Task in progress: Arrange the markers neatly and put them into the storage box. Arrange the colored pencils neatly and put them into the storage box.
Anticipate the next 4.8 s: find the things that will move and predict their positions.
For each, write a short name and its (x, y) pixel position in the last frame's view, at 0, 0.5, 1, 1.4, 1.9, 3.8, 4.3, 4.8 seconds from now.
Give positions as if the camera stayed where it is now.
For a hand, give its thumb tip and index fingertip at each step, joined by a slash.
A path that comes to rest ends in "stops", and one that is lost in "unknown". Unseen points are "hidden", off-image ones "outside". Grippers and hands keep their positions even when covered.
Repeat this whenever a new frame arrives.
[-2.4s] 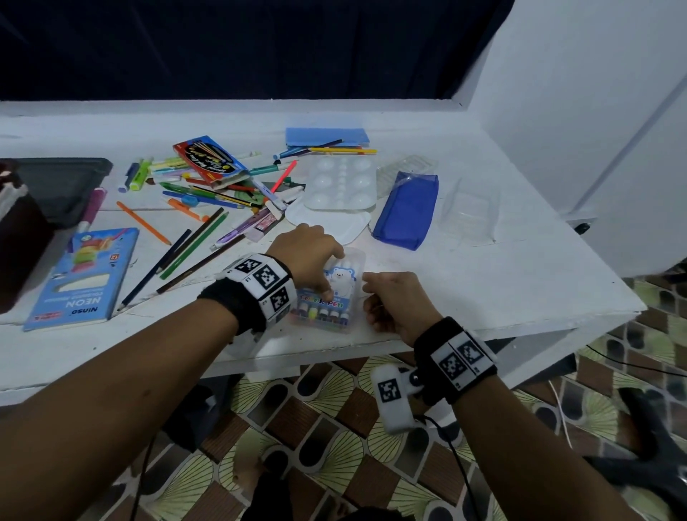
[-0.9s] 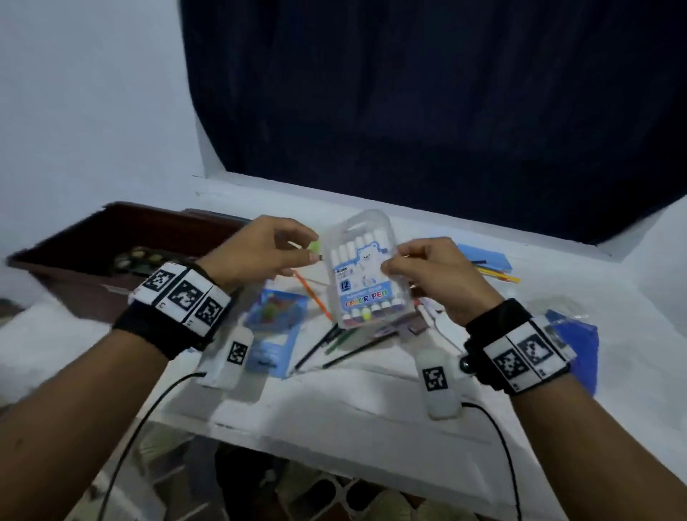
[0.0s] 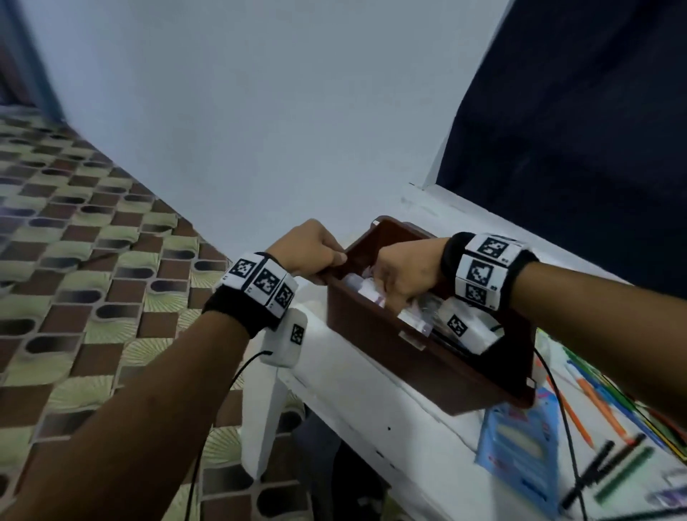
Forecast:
clear plastic marker case: (395, 303) (384, 304) (413, 323) (439, 340) hidden hidden hidden hidden
left hand: (339, 260)/(345, 267) (342, 258)/(345, 263) (440, 247)/(441, 243) outside outside outside outside outside
right hand: (391, 316)/(391, 306) (401, 306)/(388, 310) (494, 297)/(475, 293) outside outside outside outside outside

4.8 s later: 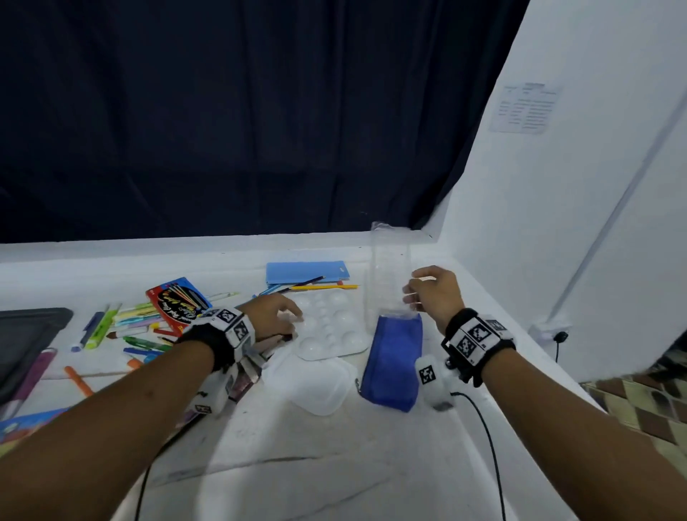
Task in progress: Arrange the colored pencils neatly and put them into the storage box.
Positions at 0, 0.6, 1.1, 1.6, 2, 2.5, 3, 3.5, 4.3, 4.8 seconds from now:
clear plastic crayon tray: (391, 274) (305, 414) (268, 478) (255, 476) (242, 476) (239, 475) (237, 483) stops
white crayon with ochre tip: hidden hidden hidden hidden hidden hidden hidden hidden (185, 423) (184, 500)
white crayon with orange tip: hidden hidden hidden hidden hidden hidden hidden hidden (212, 430) (220, 469)
left hand: (293, 324)/(300, 316) (266, 426)/(261, 411) (208, 487)/(229, 480) (217, 508)/(214, 466) (192, 504)/(199, 466) (192, 471)/(198, 449) (186, 378)/(185, 391) (211, 381)/(205, 377) (174, 441)/(193, 409) (192, 485)/(193, 461)
right hand: (414, 285)/(412, 279) (353, 431)/(347, 428) (330, 501)/(303, 497) (286, 502)/(276, 480) (271, 496)/(264, 474) (254, 478)/(257, 461) (247, 361)/(251, 374) (247, 377)/(256, 355) (213, 439)/(215, 441) (219, 486)/(219, 490)

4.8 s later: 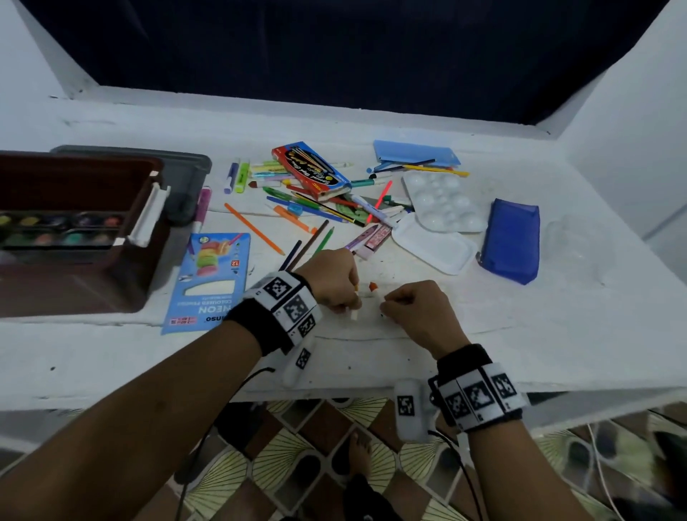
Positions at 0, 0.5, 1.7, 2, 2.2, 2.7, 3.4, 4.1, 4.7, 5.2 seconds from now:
white paint palette with wells: (444, 201) (444, 201) (444, 201) (444, 201) (444, 201) (444, 201) (435, 191) (429, 198) (442, 202) (442, 202)
white crayon with orange tip: (378, 294) (378, 295) (359, 303) (359, 302) (358, 302) (359, 308) stops
white crayon with red tip: hidden hidden hidden hidden hidden hidden hidden hidden (378, 227) (376, 307)
white crayon with pale tip: hidden hidden hidden hidden hidden hidden hidden (422, 194) (437, 229) (427, 302)
left hand: (360, 300)/(355, 286) (360, 301)/(354, 285) (357, 301)/(355, 280) (356, 300)/(354, 280) (355, 297)/(353, 279) (357, 289)/(342, 278) (364, 212)/(372, 215) (386, 217)/(383, 210) (377, 226)/(376, 221) (377, 287)/(372, 288)
right hand: (383, 304)/(383, 307) (386, 305)/(382, 309) (362, 309)/(361, 297) (364, 315)/(357, 302) (364, 315)/(357, 303) (377, 284)/(376, 276) (399, 206)/(391, 212) (428, 186)/(426, 181) (443, 226)/(446, 230) (424, 293)/(430, 297)

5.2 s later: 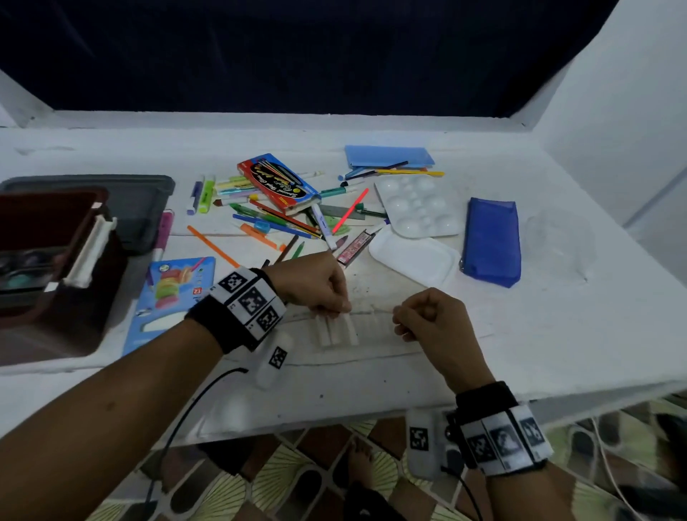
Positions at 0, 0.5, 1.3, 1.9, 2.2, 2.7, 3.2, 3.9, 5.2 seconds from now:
white crayon with pale tip: (401, 317) (399, 316) (387, 317) (358, 331) (348, 323) stops
left hand: (348, 306)/(343, 306) (349, 308)/(344, 303) (343, 321)/(344, 305) (347, 312)/(338, 298) (346, 313)/(336, 300) (344, 314)/(335, 302) (350, 296)/(339, 295) (345, 207)/(348, 217) (365, 267)/(362, 256)
right hand: (397, 309)/(403, 313) (396, 313)/(403, 316) (389, 314)/(395, 316) (357, 333)/(367, 335) (349, 333)/(353, 339) (353, 331)/(348, 330) (377, 262)/(378, 272) (379, 215)/(378, 216) (411, 281)/(414, 277)

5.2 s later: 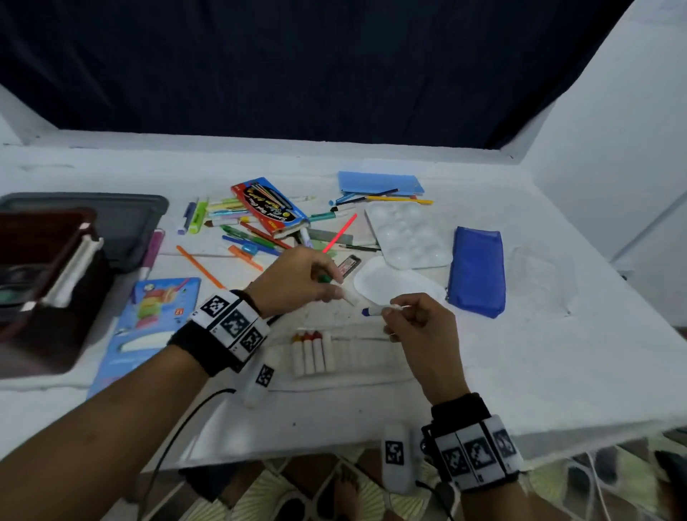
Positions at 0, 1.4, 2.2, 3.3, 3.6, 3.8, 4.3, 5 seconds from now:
white crayon with dark green tip: (337, 289) (337, 353) hidden (334, 354) stops
white crayon with blue tip: (379, 312) (358, 343) (351, 337) (344, 347) (344, 347) (344, 350) (342, 350) (346, 354)
left hand: (344, 294)/(341, 283) (338, 372)/(332, 354) (346, 364)/(340, 341) (336, 363)/(336, 342) (335, 364)/(337, 344) (333, 369)/(334, 343) (325, 385)/(329, 338) (344, 283)/(340, 279)
right hand: (388, 310)/(392, 306) (366, 348)/(367, 345) (356, 345)/(355, 340) (349, 349)/(348, 344) (344, 350)/(343, 338) (349, 350)/(356, 346) (345, 362)/(346, 340) (424, 277)/(415, 252)

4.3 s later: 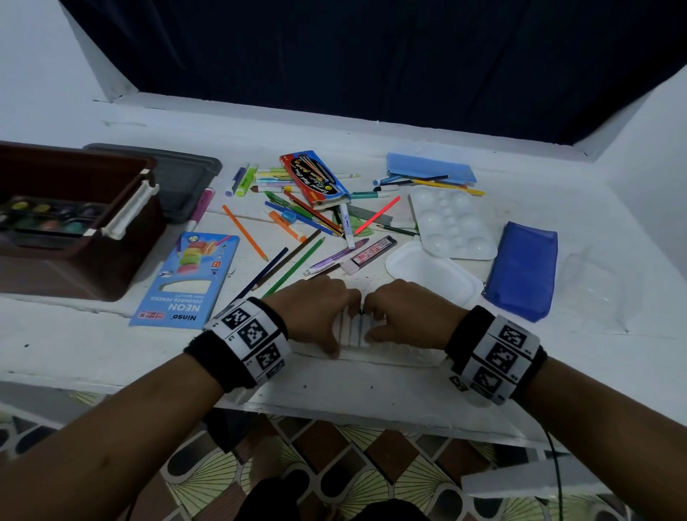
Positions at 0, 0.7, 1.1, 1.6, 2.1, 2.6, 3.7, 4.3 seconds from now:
white paint palette with wells: (453, 223) (443, 219) (455, 206) (471, 237) (471, 226) stops
white crayon with light green tip: hidden hidden (416, 224) (417, 219) (389, 229) (381, 263) hidden hidden
white crayon with indigo tip: hidden hidden (456, 251) hidden hidden hidden (426, 308) (417, 326)
left hand: (342, 356)/(353, 312) (375, 258)/(372, 254) (411, 214)/(408, 219) (416, 218)/(413, 218) (392, 229)/(396, 225) (388, 258)/(388, 245) (388, 327)/(378, 318) (388, 328)/(378, 312)
right hand: (364, 336)/(369, 317) (462, 268)/(457, 241) (479, 232)/(474, 223) (485, 263)/(480, 261) (428, 236)/(433, 241) (425, 234)/(420, 243) (436, 299)/(430, 291) (425, 318)/(422, 308)

